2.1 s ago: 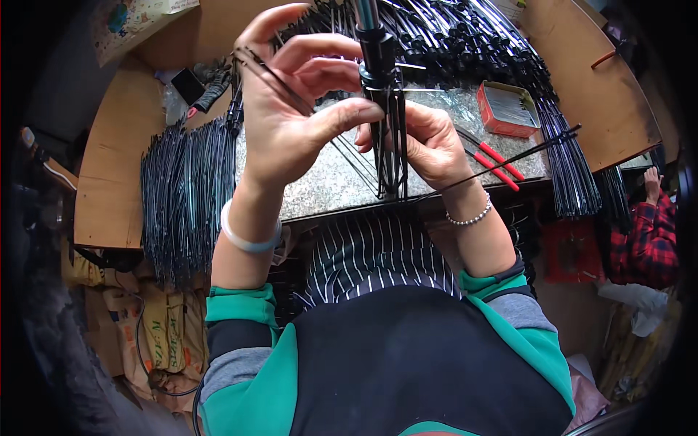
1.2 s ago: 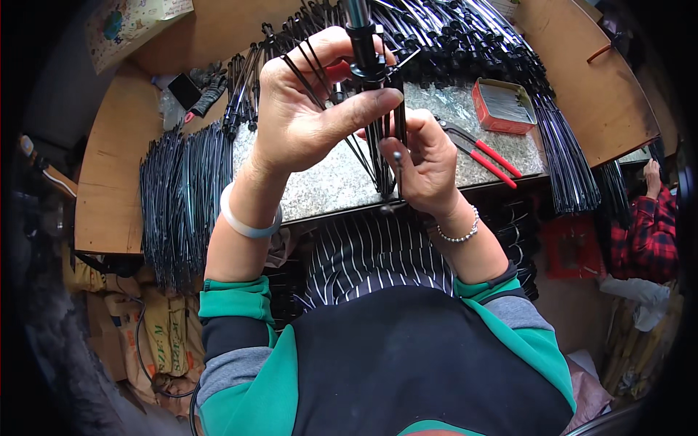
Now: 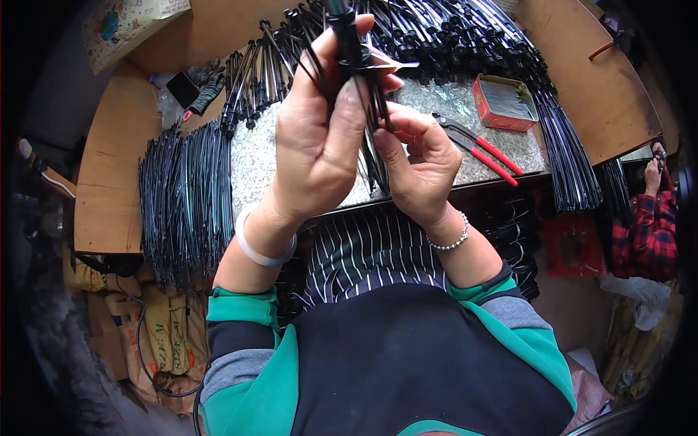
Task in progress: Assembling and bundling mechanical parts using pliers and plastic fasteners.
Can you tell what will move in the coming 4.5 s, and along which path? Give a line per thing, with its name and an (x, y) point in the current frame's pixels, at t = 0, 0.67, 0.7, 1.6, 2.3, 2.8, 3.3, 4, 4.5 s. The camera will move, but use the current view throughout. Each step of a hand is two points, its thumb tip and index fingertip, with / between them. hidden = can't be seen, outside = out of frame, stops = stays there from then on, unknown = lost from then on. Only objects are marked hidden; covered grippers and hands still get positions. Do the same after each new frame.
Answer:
black umbrella frame with shaft and ribs: (362, 100) (357, 99) (356, 98) (335, 197) (343, 197) (346, 196) (347, 205) (324, 180) (320, 176)
red-handled pliers: (478, 146) (478, 146) (478, 146) (478, 146) (478, 146) (478, 146) (478, 146) (437, 183) (407, 192)
left hand: (374, 83)/(360, 25) (389, 91)/(364, 32) (388, 91)/(365, 31) (375, 173)/(384, 146) (367, 180)/(371, 153) (373, 186)/(372, 154) (373, 183)/(378, 154) (350, 162)/(354, 139) (347, 161)/(348, 138)
right hand: (371, 136)/(379, 120) (377, 140)/(389, 117) (377, 140)/(389, 117) (371, 243)/(393, 165) (376, 186)/(385, 177) (375, 193)/(374, 180) (401, 174)/(400, 200) (451, 213)/(462, 197) (439, 213)/(423, 190)

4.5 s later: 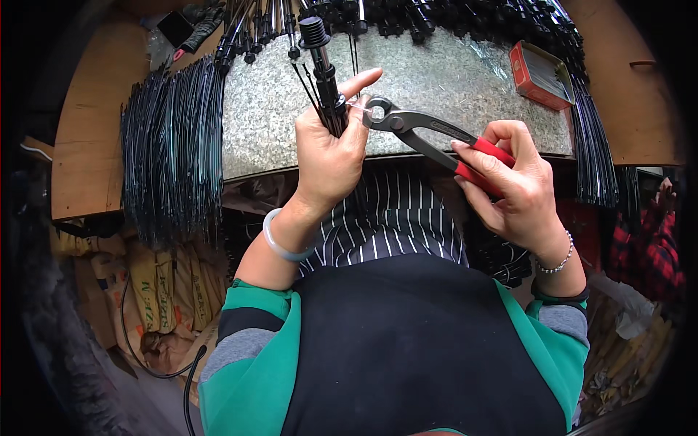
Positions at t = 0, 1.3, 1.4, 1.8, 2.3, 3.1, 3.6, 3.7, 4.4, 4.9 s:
black umbrella frame with shaft and ribs: (334, 118) (350, 133) (353, 136) (357, 137) (318, 111) (574, 105) (589, 135) (593, 135) hidden hidden
red-handled pliers: (453, 150) (435, 175) (437, 175) (440, 166) (461, 120) (481, 110) (481, 110) (481, 110) (475, 106) (506, 99)
left hand: (370, 102)/(373, 76) (392, 124)/(398, 100) (391, 124)/(399, 100) (388, 132)/(405, 108) (363, 106)/(381, 62) (310, 73)/(310, 47) (348, 86)/(352, 58) (339, 90)/(342, 62) (252, 93)/(231, 80) (205, 98)/(184, 103)
right hand: (472, 179)/(463, 150) (447, 219)/(438, 163) (450, 207)/(443, 146) (455, 192)/(444, 152) (469, 146)/(474, 124) (548, 147)/(570, 133) (573, 155)/(580, 139) (583, 157)/(583, 146) (499, 124)/(505, 97) (514, 116)/(522, 97)

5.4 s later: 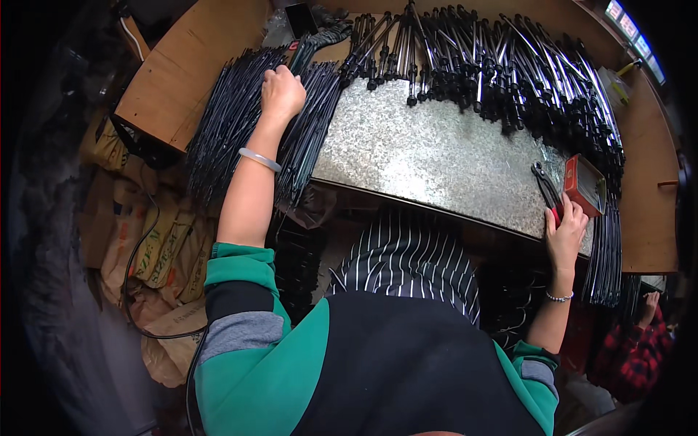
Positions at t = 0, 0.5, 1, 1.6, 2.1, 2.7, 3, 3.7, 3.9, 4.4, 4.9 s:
red-handled pliers: (550, 196) (558, 208) stops
bundle of black umbrella ribs: (292, 68) (366, 1) (543, 154) (476, 232) (477, 238) (519, 200) (520, 190) (553, 177) (549, 178) (481, 189) (486, 194)
left hand: (294, 76)/(276, 69) (396, 4)/outside (462, 194)/(460, 174) (444, 293)/(427, 319) (449, 310)/(430, 338) (507, 194)/(492, 95) (538, 152)/(526, 43) (511, 176)/(493, 103) (439, 96)/(441, 86) (514, 165)/(519, 167) (495, 183)/(513, 172)
right hand: (552, 209)/(566, 194) (483, 155)/(514, 100) (588, 116)/(563, 106) (524, 212)/(546, 191) (513, 261)/(506, 272) (515, 305)/(498, 275) (520, 292)/(502, 253) (566, 263)/(544, 224) (567, 258)/(543, 222) (468, 246)/(469, 239) (482, 184)/(485, 166)

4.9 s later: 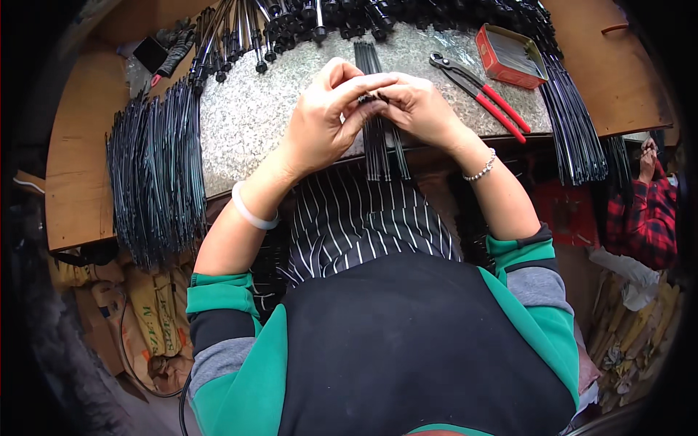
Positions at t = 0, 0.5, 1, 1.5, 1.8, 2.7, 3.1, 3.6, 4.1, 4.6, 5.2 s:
bundle of black umbrella ribs: (375, 120) (373, 115) (374, 113) (371, 113) (374, 114) (373, 117) (373, 117) (372, 117) (372, 118) (379, 146) (375, 178)
thin silver tie wire: hidden hidden hidden hidden (408, 107) (397, 113) (386, 117) (377, 119) (394, 156) (406, 185) (403, 251)
left hand: (376, 103)/(390, 80) (385, 122)/(408, 111) (376, 119)/(423, 109) (375, 122)/(419, 117) (378, 121)/(419, 115) (385, 124)/(409, 122) (384, 125)/(405, 123) (378, 131)/(408, 122) (389, 142)/(404, 126) (380, 189)/(402, 125) (382, 205)/(407, 172)
right hand: (368, 110)/(363, 89) (370, 107)/(364, 94) (502, 46)/(504, 38) (502, 43)/(502, 39) (427, 118)/(421, 106) (405, 122)/(394, 104) (404, 123)/(396, 106) (406, 125)/(390, 108) (390, 131)/(369, 111) (452, 83)/(455, 75) (513, 46)/(515, 42)

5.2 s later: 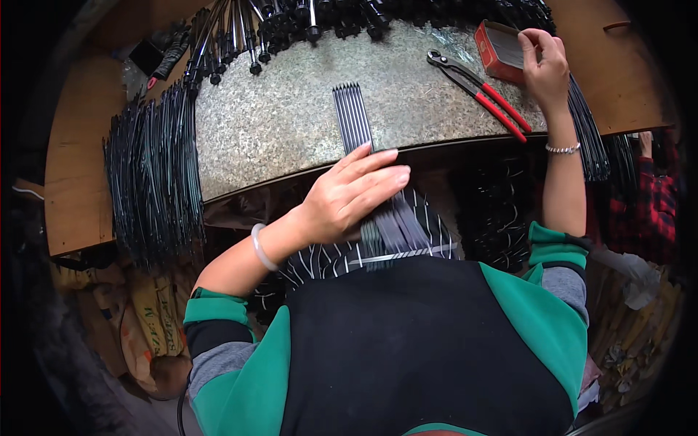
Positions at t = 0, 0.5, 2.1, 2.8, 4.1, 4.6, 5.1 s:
bundle of black umbrella ribs: (373, 180) (334, 214) (335, 220) (338, 217) (458, 105) (423, 135) (386, 138)
umbrella shaft with black hubs: hidden hidden hidden hidden (344, 16) (297, 137) (291, 148)
thin silver tie wire: (401, 255) (281, 310) (276, 313) (275, 309) (453, 54) (404, 72) (372, 76)
thin silver tie wire: hidden (399, 134) (388, 139) (388, 136) (427, 187) (396, 207) (359, 232)
left hand: (381, 207)/(405, 175) (339, 277)/(354, 226) (335, 273)/(350, 234) (335, 274)/(352, 237) (327, 42)/(333, 26) (295, 117)/(312, 74) (249, 97)/(263, 42)
right hand: (515, 42)/(516, 38) (423, 150)/(417, 135) (413, 156)/(400, 141) (417, 151)/(399, 131) (439, 131)/(419, 124) (414, 154)/(393, 145) (373, 166)/(354, 164)

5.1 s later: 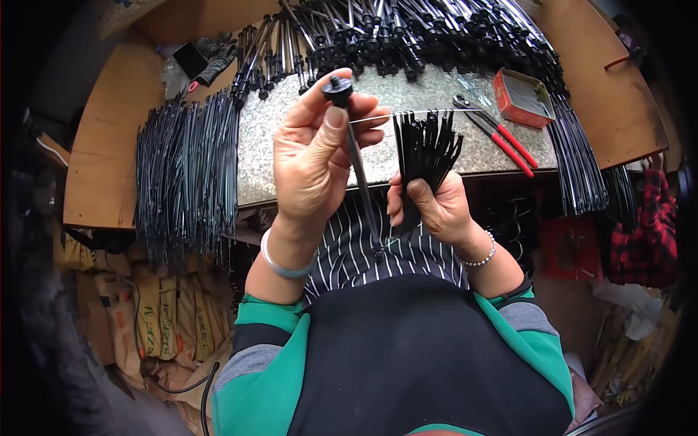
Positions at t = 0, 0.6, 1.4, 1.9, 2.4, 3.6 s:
bundle of black umbrella ribs: (421, 163) (405, 144) (398, 148) (402, 146) (397, 140) (395, 142)
umbrella shaft with black hubs: (356, 158) (368, 153) (380, 144) stops
thin silver tie wire: (414, 112) (395, 90) (402, 98) (404, 97) (403, 89) (403, 91)
left hand: (331, 111)/(342, 70) (352, 110)/(341, 66) (357, 99)/(375, 78) (347, 100)/(377, 81) (356, 88)/(388, 76) (372, 108)/(372, 84)
right hand: (410, 184)/(392, 184) (397, 168)/(377, 165) (389, 156)/(379, 145) (392, 157)/(379, 148) (401, 149)/(374, 134) (397, 141)/(390, 133)

